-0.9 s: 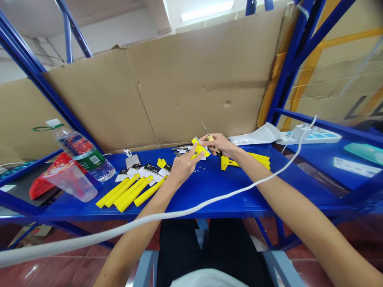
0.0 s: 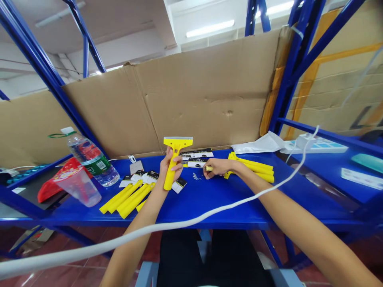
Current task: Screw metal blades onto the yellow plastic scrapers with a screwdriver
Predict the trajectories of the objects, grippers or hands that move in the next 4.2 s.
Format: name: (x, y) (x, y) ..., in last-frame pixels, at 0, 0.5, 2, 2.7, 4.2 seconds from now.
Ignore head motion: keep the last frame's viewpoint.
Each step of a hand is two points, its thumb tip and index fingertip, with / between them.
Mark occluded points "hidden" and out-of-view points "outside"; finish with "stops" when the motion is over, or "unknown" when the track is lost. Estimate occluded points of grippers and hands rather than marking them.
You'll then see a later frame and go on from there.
yellow plastic scraper with blade: (173, 161) (174, 160) (186, 166) (191, 193) (190, 195)
black and yellow screwdriver: (209, 168) (210, 164) (211, 148) (206, 162) (202, 162)
left hand: (173, 147)/(173, 143) (174, 147)/(173, 142) (193, 156)/(190, 147) (190, 177)/(187, 171) (187, 178)/(183, 171)
right hand: (208, 181)/(207, 178) (205, 175)/(207, 171) (196, 156)/(202, 150) (197, 174)/(195, 167) (192, 173)/(195, 171)

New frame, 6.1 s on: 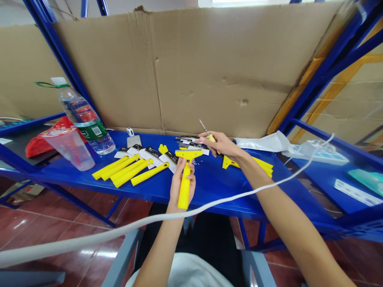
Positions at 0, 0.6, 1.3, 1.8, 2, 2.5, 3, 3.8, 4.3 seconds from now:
black and yellow screwdriver: (212, 139) (219, 120) (220, 129) (209, 138) (209, 138) (210, 137) (210, 134) (212, 136) (216, 137)
left hand: (185, 160)/(183, 152) (184, 161)/(182, 156) (186, 159)/(183, 156) (186, 159)/(183, 155) (187, 159)/(183, 154) (186, 159)/(183, 154) (186, 159)/(183, 155) (187, 160)/(184, 157) (187, 160)/(181, 160)
right hand: (200, 140)/(201, 139) (216, 125)/(222, 114) (214, 135)/(237, 102) (202, 148)/(214, 115) (202, 146)/(212, 116) (203, 145)/(213, 115) (203, 142)/(211, 113) (203, 149)/(220, 118) (206, 153)/(230, 121)

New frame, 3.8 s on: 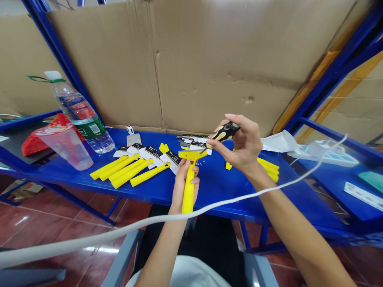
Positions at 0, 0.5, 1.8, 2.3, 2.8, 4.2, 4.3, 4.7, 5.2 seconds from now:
right hand: (207, 150)/(227, 117) (211, 155)/(242, 120) (212, 139)/(224, 111) (212, 144)/(226, 116) (212, 142)/(228, 112) (210, 148)/(229, 115) (211, 146)/(228, 114) (214, 142)/(225, 114) (215, 142)/(226, 115)

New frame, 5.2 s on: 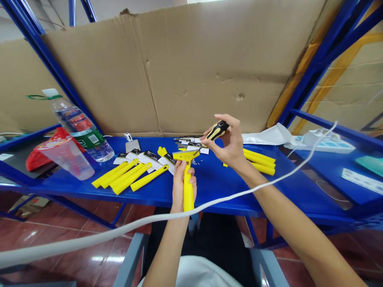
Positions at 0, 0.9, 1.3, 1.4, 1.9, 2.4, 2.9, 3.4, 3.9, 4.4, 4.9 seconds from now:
black and yellow screwdriver: (212, 134) (212, 134) (211, 134) (209, 133) (209, 134) (233, 123) (208, 154) (208, 151) (209, 139) (200, 152) (201, 149)
left hand: (184, 161)/(180, 159) (184, 161)/(181, 159) (184, 160)/(180, 158) (184, 160)/(180, 158) (186, 160)/(181, 159) (182, 161)/(180, 160) (183, 164)/(181, 163) (185, 166)/(181, 165) (189, 161)/(184, 160) (196, 162)/(190, 160) (198, 163)/(193, 161)
right hand: (206, 141)/(213, 115) (204, 140)/(216, 111) (207, 137)/(214, 111) (208, 136)/(214, 111) (204, 140)/(211, 114) (219, 120)/(219, 115) (200, 162)/(201, 159) (199, 155)/(200, 153) (200, 141)/(202, 140) (191, 158)/(193, 157) (191, 158)/(195, 156)

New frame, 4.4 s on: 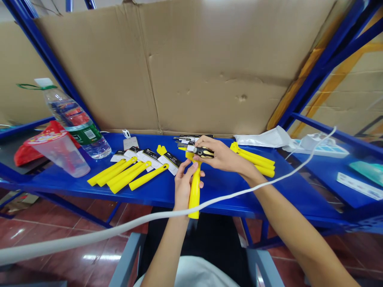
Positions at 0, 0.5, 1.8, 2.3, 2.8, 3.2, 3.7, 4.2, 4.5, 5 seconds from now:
black and yellow screwdriver: (203, 152) (204, 148) (205, 114) (175, 131) (177, 130) (180, 129) (183, 130) stops
left hand: (199, 162)/(192, 159) (201, 163)/(194, 161) (193, 160)/(188, 159) stops
right hand: (194, 157)/(196, 157) (193, 158)/(198, 156) (201, 125)/(212, 88) (174, 140)/(168, 112) (175, 140)/(168, 111) (178, 140)/(175, 110) (180, 141)/(180, 110) (181, 142)/(182, 110) (181, 141)/(183, 108) (181, 141)/(185, 108)

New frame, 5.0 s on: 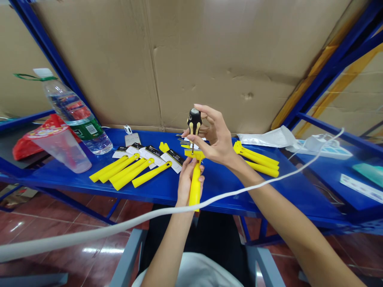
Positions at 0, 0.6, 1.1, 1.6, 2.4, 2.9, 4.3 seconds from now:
black and yellow screwdriver: (194, 127) (195, 131) (200, 128) (203, 129) (207, 127) stops
right hand: (189, 139)/(194, 104) (189, 143)/(195, 111) (196, 137)/(198, 106) (197, 137)/(204, 110) (205, 133)/(207, 111) (202, 134)/(212, 112) (204, 134)/(208, 111)

